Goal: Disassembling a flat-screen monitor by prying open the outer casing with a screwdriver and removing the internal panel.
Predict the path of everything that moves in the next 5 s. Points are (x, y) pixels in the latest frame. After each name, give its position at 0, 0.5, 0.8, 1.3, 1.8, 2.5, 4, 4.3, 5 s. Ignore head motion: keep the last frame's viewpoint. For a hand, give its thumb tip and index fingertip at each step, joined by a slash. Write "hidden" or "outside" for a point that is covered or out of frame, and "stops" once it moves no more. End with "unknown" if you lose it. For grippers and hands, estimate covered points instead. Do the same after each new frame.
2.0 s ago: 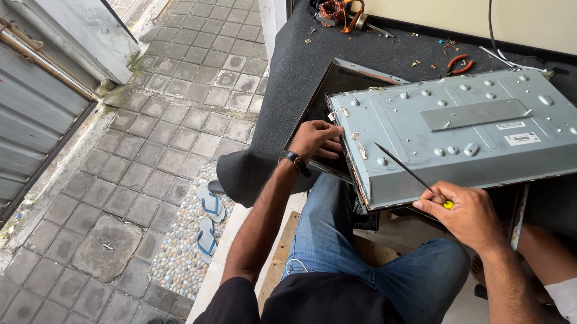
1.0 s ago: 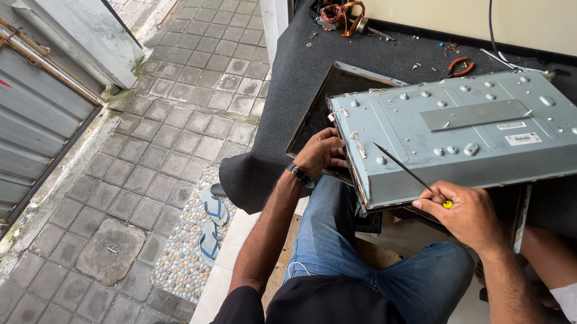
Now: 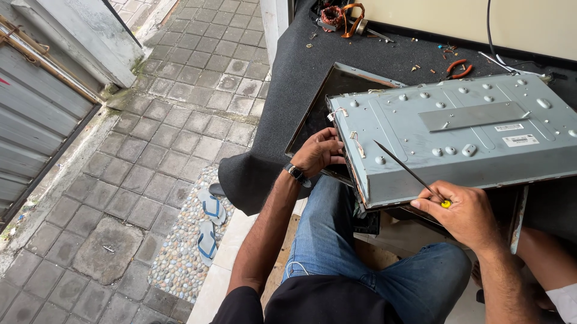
yellow and grey handled screwdriver: (422, 183) (419, 184) (421, 188) (416, 194) (374, 225) (353, 207) (369, 187) (361, 195) (350, 174)
grey metal backlight panel with white face: (458, 133) (458, 133) (458, 132) (455, 139) (450, 138) stops
left hand: (342, 146)/(339, 136) (343, 145)/(339, 142) (344, 150)/(340, 146) (343, 152)/(346, 142) (346, 150)/(348, 140) stops
right hand: (415, 203)/(425, 204) (411, 201)/(422, 203) (411, 204)/(424, 206) (407, 209)/(417, 212) (372, 224)/(369, 191) (351, 205)/(350, 183) (363, 188)/(360, 166) (355, 190)/(353, 168) (346, 168)/(344, 149)

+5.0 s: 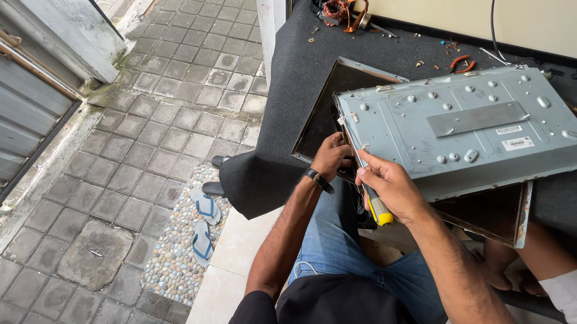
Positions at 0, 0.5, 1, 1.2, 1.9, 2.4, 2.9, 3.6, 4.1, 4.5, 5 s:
yellow and grey handled screwdriver: (364, 176) (383, 162) (355, 167) (360, 167) (383, 181) (449, 235) (469, 211) (498, 158) (504, 112) (501, 93) (461, 93)
grey metal backlight panel with white face: (460, 134) (458, 136) (455, 136) (458, 136) (460, 140) (467, 141) (471, 142) (532, 118) (565, 93) (568, 77) (545, 74)
left hand: (353, 153)/(358, 138) (354, 152)/(357, 141) (355, 146)/(355, 141) (351, 147)/(353, 143) (358, 159)/(360, 149) (358, 157)/(356, 147) (362, 150)/(362, 139) (416, 155)/(403, 99) (423, 112)/(437, 80) (430, 89)/(435, 64) (432, 73)/(428, 52)
right hand: (361, 170)/(357, 150) (375, 165)/(364, 140) (350, 162)/(349, 142) (352, 163)/(349, 136) (377, 181)/(364, 151) (445, 258)/(436, 227) (452, 209)/(447, 209) (471, 157)/(464, 153) (481, 114)/(463, 104) (461, 116)/(477, 80) (442, 129)/(449, 115)

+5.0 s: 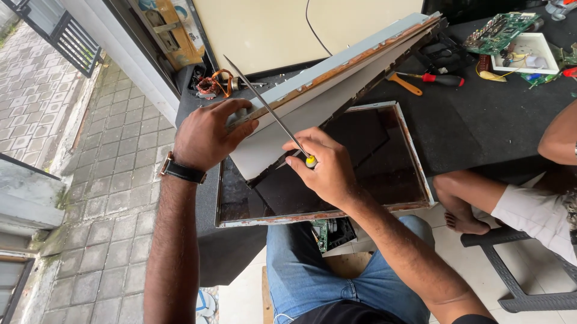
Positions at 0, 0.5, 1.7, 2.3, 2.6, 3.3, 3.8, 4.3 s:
yellow and grey handled screwdriver: (284, 128) (279, 141) (263, 135) (265, 82) (258, 71) (309, 61) (348, 147) (362, 141)
grey metal backlight panel with white face: (329, 90) (333, 92) (314, 95) (298, 86) (298, 78) (295, 64) (299, 64) (295, 57)
left hand: (257, 123)/(250, 108) (260, 132)/(253, 111) (259, 130)/(249, 115) (223, 98)/(239, 104) (242, 144)/(184, 89) (224, 94)/(200, 76) (220, 86)/(197, 79) (220, 83)/(196, 79)
right hand: (290, 158)/(285, 147) (282, 156)/(293, 148) (273, 131)/(282, 120) (258, 104)/(264, 85) (250, 98)/(257, 75) (293, 86)/(297, 76) (350, 153)/(348, 148) (376, 138)/(364, 126)

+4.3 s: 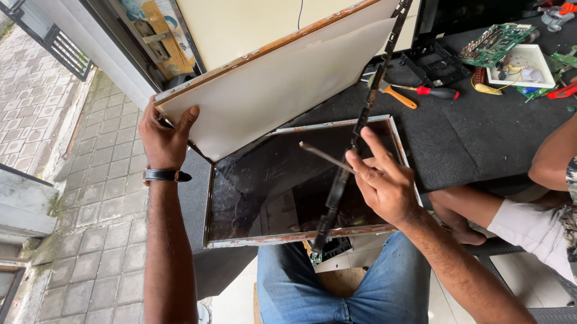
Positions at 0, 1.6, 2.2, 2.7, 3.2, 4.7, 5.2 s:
yellow and grey handled screwdriver: (347, 168) (431, 43) (408, 159) (396, 153) (396, 156) (396, 117) (395, 139)
grey metal backlight panel with white face: (279, 76) (237, 86) (280, 170) stops
left hand: (200, 105)/(176, 100) (111, 77)/(104, 70) (186, 136)/(182, 129) (201, 139)/(186, 136) (353, 160)/(348, 133) (379, 158)/(374, 131) (379, 158)/(374, 132)
right hand: (362, 164)/(348, 154) (402, 43)/(418, 46) (382, 158)/(397, 161) (375, 157)/(385, 161) (374, 154)/(385, 161) (375, 119)/(383, 116) (379, 143)/(386, 135)

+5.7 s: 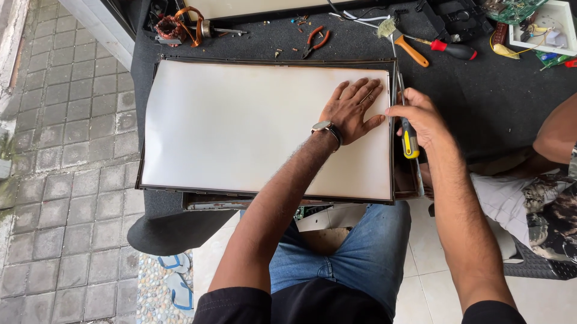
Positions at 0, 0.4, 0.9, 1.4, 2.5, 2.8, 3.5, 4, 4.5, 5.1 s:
yellow and grey handled screwdriver: (403, 108) (403, 128) (401, 145) (402, 137) (409, 156) (408, 159) (405, 183) (405, 185) (405, 182) (411, 197)
left hand: (384, 118)/(381, 86) (384, 117)/(380, 87) (384, 117)/(381, 85) (383, 118)/(380, 85) (365, 212)/(384, 189) (369, 215)/(384, 190) (371, 215)/(384, 189) (371, 212)/(384, 185) (376, 211)/(384, 181) (375, 207)/(383, 177)
right hand: (385, 112)/(393, 103) (384, 134)/(391, 124) (383, 142)/(386, 132) (381, 141)/(384, 129) (385, 152)/(392, 146) (384, 159)/(393, 153) (385, 178)/(385, 161) (383, 181)/(390, 173) (385, 181)/(392, 178) (388, 197)/(394, 184)

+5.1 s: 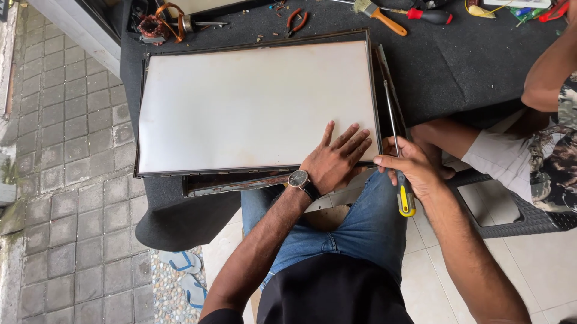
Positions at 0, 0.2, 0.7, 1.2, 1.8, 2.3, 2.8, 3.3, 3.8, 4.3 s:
yellow and grey handled screwdriver: (398, 157) (400, 164) (407, 170) (383, 206) (372, 195) (372, 190) (373, 193) (393, 198) (442, 160) (400, 91)
grey metal backlight panel with white face: (260, 108) (260, 110) (262, 110) (262, 102) (261, 101) (260, 101) (257, 96) (272, 107) (278, 111) (277, 112)
left hand: (366, 171)/(370, 142) (367, 170)/(370, 142) (364, 167)/(369, 142) (372, 143)/(376, 120) (376, 137)/(380, 115) (376, 136)/(379, 113) (378, 135)/(377, 116) (373, 152)/(378, 128) (367, 179)/(370, 147) (117, 140)/(108, 139)
right hand: (377, 160)/(381, 148) (377, 162)/(381, 151) (398, 152)/(386, 154) (382, 201)/(369, 207) (367, 191)/(357, 194) (368, 186)/(356, 187) (369, 187)/(358, 190) (384, 204)/(377, 216) (427, 165)/(422, 176) (398, 106)/(400, 108)

